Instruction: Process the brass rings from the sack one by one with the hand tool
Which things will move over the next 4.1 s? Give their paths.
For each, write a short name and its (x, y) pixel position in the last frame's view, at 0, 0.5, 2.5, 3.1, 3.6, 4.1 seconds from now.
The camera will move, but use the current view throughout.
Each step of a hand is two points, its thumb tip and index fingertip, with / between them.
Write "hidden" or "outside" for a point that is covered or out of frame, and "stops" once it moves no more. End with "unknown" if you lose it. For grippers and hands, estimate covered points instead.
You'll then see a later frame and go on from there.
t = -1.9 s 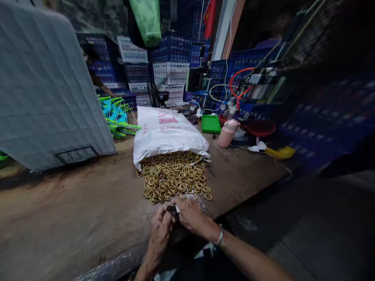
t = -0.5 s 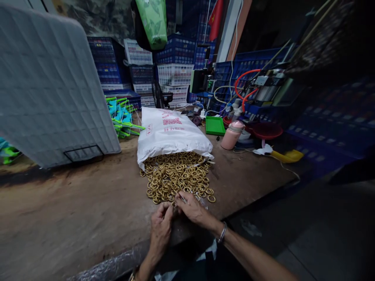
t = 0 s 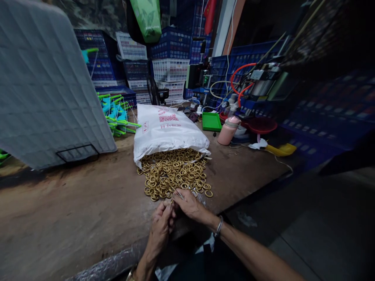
small knife with white-wrapped handle: (179, 195) (175, 204) (178, 201) (182, 201) (180, 205) (177, 198)
right hand: (173, 194)/(174, 203) (180, 209)/(174, 207) (173, 204)/(172, 208) (173, 203)/(175, 208) (184, 207)/(179, 206) (186, 198)/(182, 195)

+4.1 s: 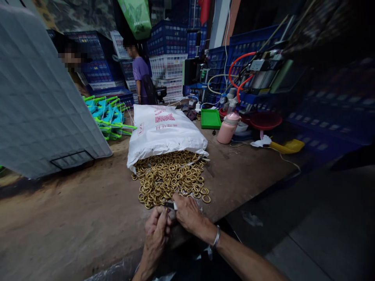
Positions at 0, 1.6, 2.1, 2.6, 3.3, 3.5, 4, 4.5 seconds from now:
small knife with white-wrapped handle: (172, 205) hidden hidden (175, 204) (171, 214) (171, 215) (182, 199) (173, 203)

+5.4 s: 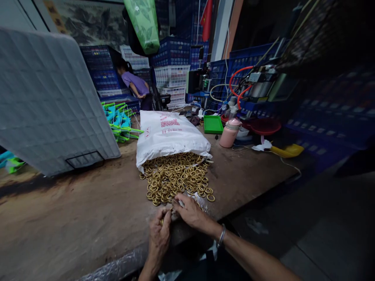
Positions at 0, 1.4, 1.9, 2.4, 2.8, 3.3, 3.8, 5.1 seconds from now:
small knife with white-wrapped handle: (180, 203) (176, 211) (174, 210) (177, 206) (174, 211) (173, 212) (215, 192) (186, 196)
handful of brass rings: hidden hidden hidden hidden hidden hidden (163, 233) (167, 221)
right hand: (174, 203)/(174, 207) (181, 214)/(176, 210) (181, 210)/(176, 206) (186, 208)/(179, 204) (181, 212)/(175, 209) (181, 213)/(176, 209) (211, 192)/(210, 191) (179, 204)/(178, 206)

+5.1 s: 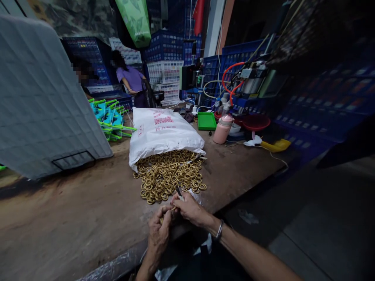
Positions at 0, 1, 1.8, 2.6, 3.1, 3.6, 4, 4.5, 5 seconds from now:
small knife with white-wrapped handle: (180, 194) (177, 197) (173, 210) (195, 205) (194, 207) (197, 199) (199, 202) (199, 218) (196, 218)
brass ring: hidden hidden hidden hidden hidden hidden (193, 209) (191, 238) (187, 226)
left hand: (172, 210)/(174, 210) (168, 209)/(169, 214) (169, 214)/(169, 220) unknown
right hand: (173, 202)/(172, 204) (171, 199)/(170, 206) (181, 211)/(176, 206) (195, 208)/(195, 203) (197, 208)/(196, 204) (198, 202)/(196, 199) (196, 206)/(195, 206) (194, 234)/(193, 231) (188, 220)/(192, 225)

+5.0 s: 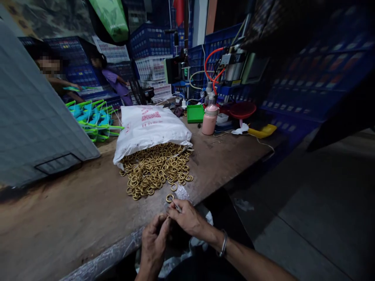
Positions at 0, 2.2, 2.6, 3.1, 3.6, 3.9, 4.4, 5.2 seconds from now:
small knife with white-wrapped handle: (177, 208) (171, 194) (176, 188) (171, 194) (169, 196) (168, 206) (165, 209) (163, 199)
brass ring: (168, 216) hidden hidden hidden hidden hidden hidden (144, 232)
brass ring: hidden hidden (169, 194) (162, 206) (160, 208) (159, 209) (156, 213) (144, 229)
right hand: (169, 211)/(173, 215) (175, 196)/(170, 191) (171, 191)/(169, 191) (163, 199)/(165, 204) (161, 200)/(164, 208) (169, 208)/(165, 209) (173, 211)/(166, 205) (168, 200)/(164, 195)

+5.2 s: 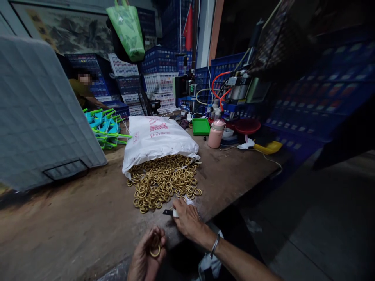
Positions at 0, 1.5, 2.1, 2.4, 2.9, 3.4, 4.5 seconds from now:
small knife with white-wrapped handle: (172, 213) (175, 220) (178, 213) (184, 201) (181, 202) (175, 209) (174, 212)
brass ring: (155, 250) hidden hidden (161, 253) (157, 237) hidden hidden
brass ring: hidden (167, 225) (168, 232) (161, 246) hidden hidden hidden
brass ring: (182, 201) (182, 201) hidden hidden hidden (169, 222) (165, 225)
left hand: (157, 230)/(157, 229) (167, 223)/(167, 230) (167, 230)/(171, 241) (165, 227)/(167, 226) (166, 225)/(166, 225) (170, 231)/(170, 220) (166, 227)/(167, 233)
right hand: (178, 215)/(173, 208) (177, 223)/(173, 224) (187, 217)/(181, 211) (187, 203)/(185, 196) (180, 207)/(178, 205) (172, 221)/(168, 222) (167, 216)/(170, 228)

